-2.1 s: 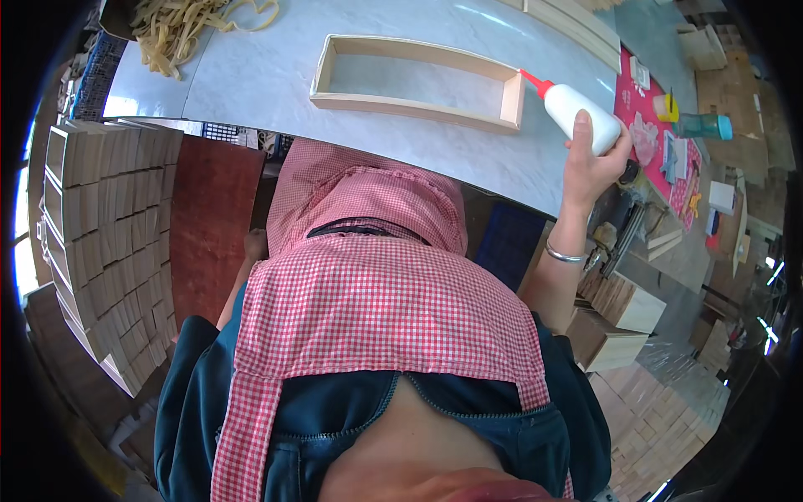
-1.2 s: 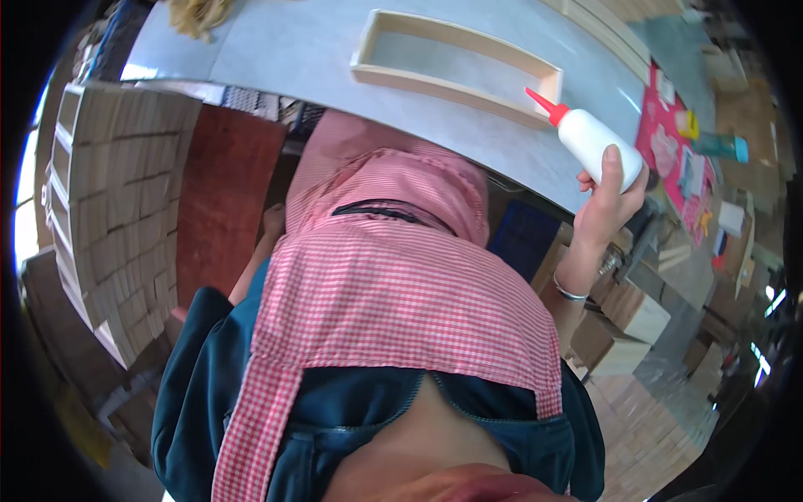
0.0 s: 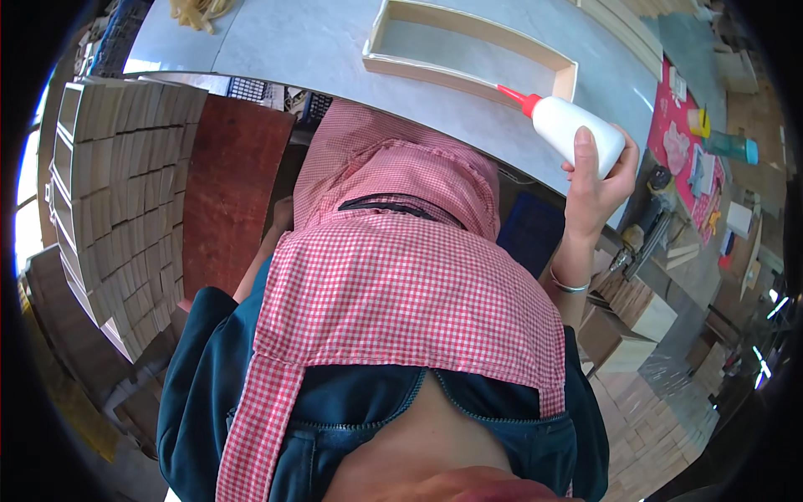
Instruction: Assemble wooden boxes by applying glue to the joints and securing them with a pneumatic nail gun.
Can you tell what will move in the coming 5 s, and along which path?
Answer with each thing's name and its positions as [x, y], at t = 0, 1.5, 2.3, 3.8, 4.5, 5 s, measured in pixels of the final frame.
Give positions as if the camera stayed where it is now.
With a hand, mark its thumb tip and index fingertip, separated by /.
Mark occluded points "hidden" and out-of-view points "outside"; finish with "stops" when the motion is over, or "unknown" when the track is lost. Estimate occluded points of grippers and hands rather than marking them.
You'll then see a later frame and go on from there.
white glue bottle with red nozzle: [576, 133] [682, 137] [675, 120] stops
flat wooden panel: hidden hidden hidden hidden [624, 342] [705, 272]
left hand: [307, 204]/[308, 206] [283, 196]/[287, 199] [373, 143]/[322, 135] [264, 147]/[263, 144] [310, 116]/[308, 115] [252, 122]/[253, 115]
right hand: [581, 129]/[605, 124] [681, 139]/[689, 156] [386, 154]/[381, 139] [493, 110]/[502, 113] [631, 338]/[621, 357] [672, 284]/[695, 292]

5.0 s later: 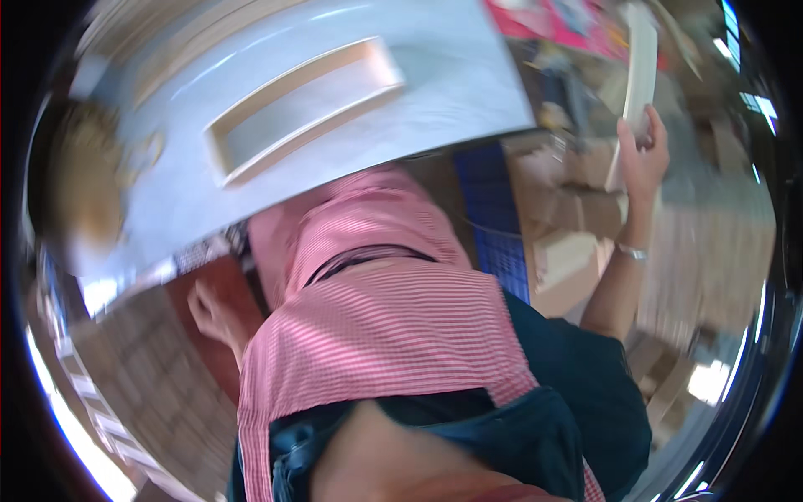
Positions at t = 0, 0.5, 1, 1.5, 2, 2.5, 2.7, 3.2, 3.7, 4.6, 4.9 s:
rectangular wooden box frame: [301, 108] [301, 108] [301, 108] [301, 108] [301, 108] [301, 108] [301, 108] [313, 137] [309, 139] hidden hidden
flat wooden panel: [637, 88] [279, 184] [285, 104] [284, 107] [285, 112] [278, 112] [287, 111] [302, 104] [300, 104] [291, 106] [291, 104]
left hand: [204, 282]/[203, 276] [230, 241]/[240, 222] [233, 199]/[221, 191] [235, 183]/[228, 179] [232, 185]/[227, 180] [232, 188]/[227, 184] [230, 189]/[225, 185] [226, 193]/[220, 190] [222, 202]/[213, 195] [366, 112]/[347, 88] [366, 114]/[348, 89]
right hand: [618, 125]/[646, 112] [379, 173]/[318, 129] [372, 83]/[327, 40] [377, 82]/[328, 45] [376, 92]/[334, 57] [344, 92]/[323, 60] [356, 104]/[332, 54] [409, 91]/[410, 87] [407, 94]/[404, 90] [372, 55]/[376, 50] [372, 54]/[377, 51]

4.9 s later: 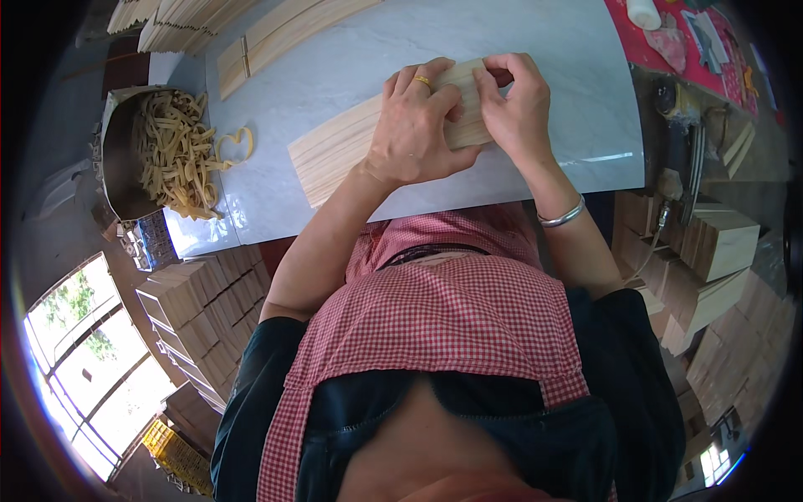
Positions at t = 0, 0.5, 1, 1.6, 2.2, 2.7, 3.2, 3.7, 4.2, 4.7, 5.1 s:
rectangular wooden box frame: hidden hidden [422, 155] [414, 163] [404, 163] [405, 161] [426, 152] [412, 148] [400, 153] stops
flat wooden panel: [384, 127] [388, 128] [399, 126] [403, 127] [397, 126] [397, 124] [400, 121] [399, 127] [391, 131] stops
yellow pneumatic nail gun: [675, 128] [675, 128] [675, 128] [675, 128] [675, 128] [675, 128] [675, 128] [675, 128] [662, 121] [688, 123] [626, 148]
left hand: [467, 145]/[449, 116] [462, 144]/[448, 119] [459, 139]/[441, 117] [300, 137]/[280, 123] [299, 192]/[300, 182] [305, 203]/[301, 183] [429, 147]/[422, 95] [459, 135]/[439, 102] [466, 131]/[433, 104] [482, 129]/[453, 92] [485, 138]/[457, 102]
right hand: [478, 73]/[484, 71] [488, 80]/[490, 69] [511, 138]/[511, 132] [509, 139]/[512, 134] [509, 134]/[514, 136] [508, 132]/[516, 137] [510, 132]/[511, 127] [510, 133]/[510, 131] [642, 115]/[664, 100] [678, 131]/[692, 134] [624, 173]/[637, 178]

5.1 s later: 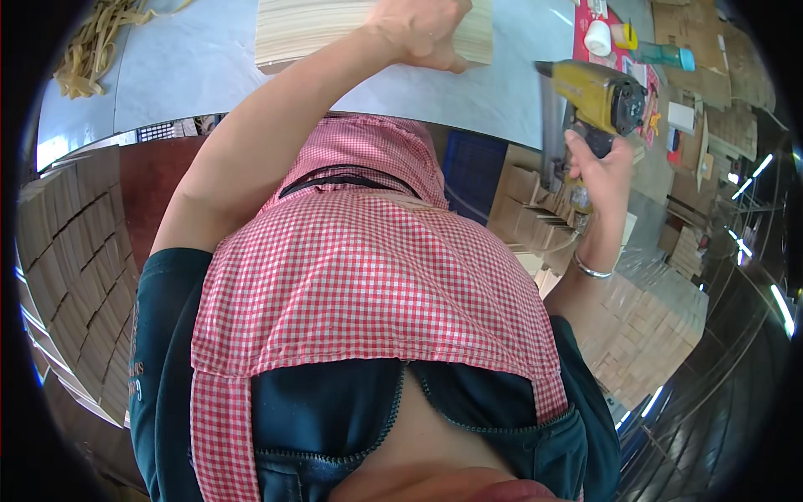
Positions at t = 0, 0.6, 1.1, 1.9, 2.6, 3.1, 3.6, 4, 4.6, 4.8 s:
rectangular wooden box frame: [370, 44] [373, 46] [392, 54] [423, 52] [387, 37] [397, 24] [368, 20] outside [351, 18] [352, 22]
flat wooden panel: [365, 24] [369, 28] [391, 27] [425, 28] [399, 15] [410, 6] [368, 5] outside outside [380, 0]
yellow pneumatic nail gun: [592, 110] [566, 97] [579, 97] [560, 82] [482, 59] [437, 70] [451, 64] [505, 84] [461, 63] [454, 60]
left hand: [460, 66]/[442, 29] [464, 70]/[448, 33] [307, 82]/[299, 42] [359, 65]/[355, 34] [327, 73]/[327, 28] [342, 79]/[337, 30] [315, 82]/[287, 20] [342, 65]/[335, 39] outside outside
right hand: [572, 131]/[577, 139] [547, 121]/[554, 134] [553, 124]/[558, 131] [538, 104]/[546, 111] [478, 97]/[488, 95] [432, 116]/[443, 107] [444, 109]/[453, 95] [499, 113]/[507, 108] [466, 108]/[478, 94] [457, 103]/[471, 89]

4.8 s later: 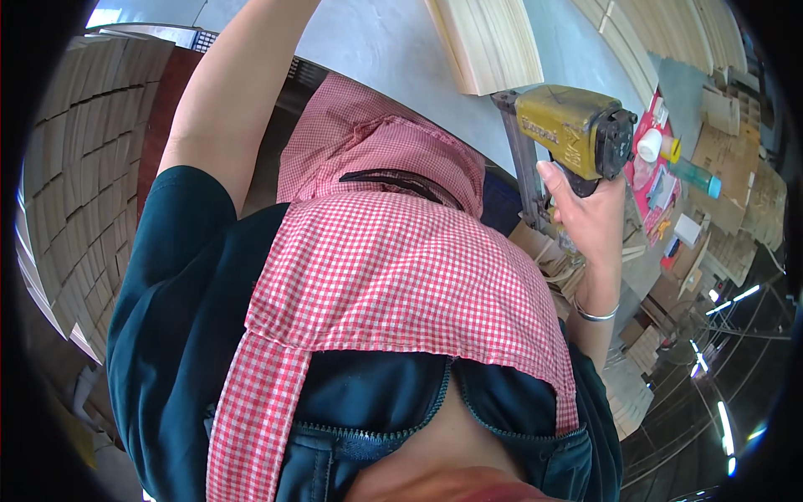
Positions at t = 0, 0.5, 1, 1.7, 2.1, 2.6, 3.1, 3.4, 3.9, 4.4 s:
rectangular wooden box frame: [460, 39] [462, 41] [466, 44] [458, 38] [461, 39] [480, 75] [480, 74] [491, 77] [500, 78] [489, 68]
flat wooden panel: [494, 33] [495, 35] [499, 39] [491, 34] [477, 25] [493, 53] [493, 53] [502, 57] [509, 61] [500, 60]
yellow pneumatic nail gun: [567, 134] [589, 139] [591, 125] [580, 169] [602, 151] [626, 154] [622, 158] [611, 155] [602, 152] [599, 151]
left hand: outside outside outside outside outside [382, 65]/[378, 44] [387, 66]/[374, 52] [416, 80]/[405, 60] [428, 83]/[418, 60] [423, 95]/outside
right hand: [544, 164]/[554, 155] [563, 164]/[570, 163] [566, 151]/[572, 159] [557, 191]/[558, 197] [576, 168]/[576, 175] [606, 167]/[606, 178] [598, 170]/[595, 179] [587, 172]/[587, 182] [573, 166]/[573, 176] [566, 170]/[569, 176]

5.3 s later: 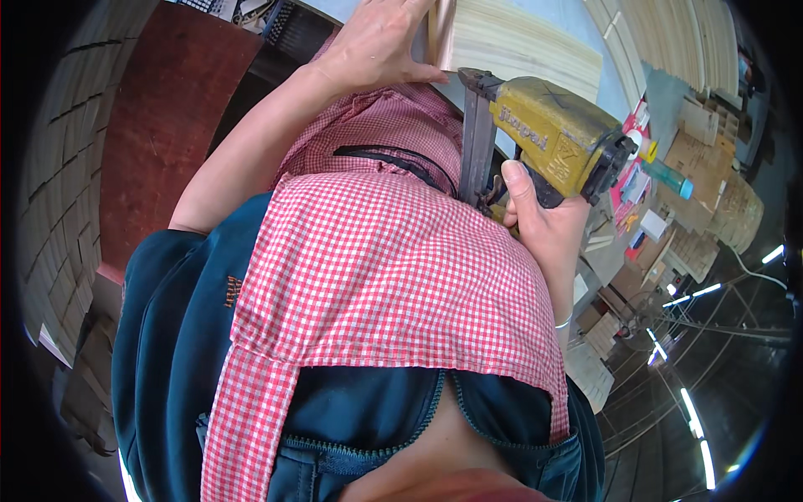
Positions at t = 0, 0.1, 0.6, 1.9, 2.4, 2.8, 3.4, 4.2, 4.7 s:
rectangular wooden box frame: [502, 50] [500, 51] [500, 44] [516, 47] outside [463, 3] hidden hidden hidden
flat wooden panel: [524, 50] [522, 50] [523, 44] [523, 24] outside [461, 9] hidden hidden hidden
yellow pneumatic nail gun: [550, 138] [547, 135] [551, 132] [631, 170] [600, 190] hidden hidden hidden hidden
left hand: [437, 73]/outside [440, 71]/outside [444, 70]/outside [447, 43]/outside [317, 25]/[339, 49] [390, 46]/[393, 42] unknown
right hand: [505, 169]/[518, 148] [506, 168]/[520, 147] [507, 167]/[521, 150] [610, 179]/[620, 176] [586, 198]/[600, 199] [603, 175]/[614, 177] [576, 74]/[589, 69] [548, 40]/[562, 32] [517, 54]/[537, 41]

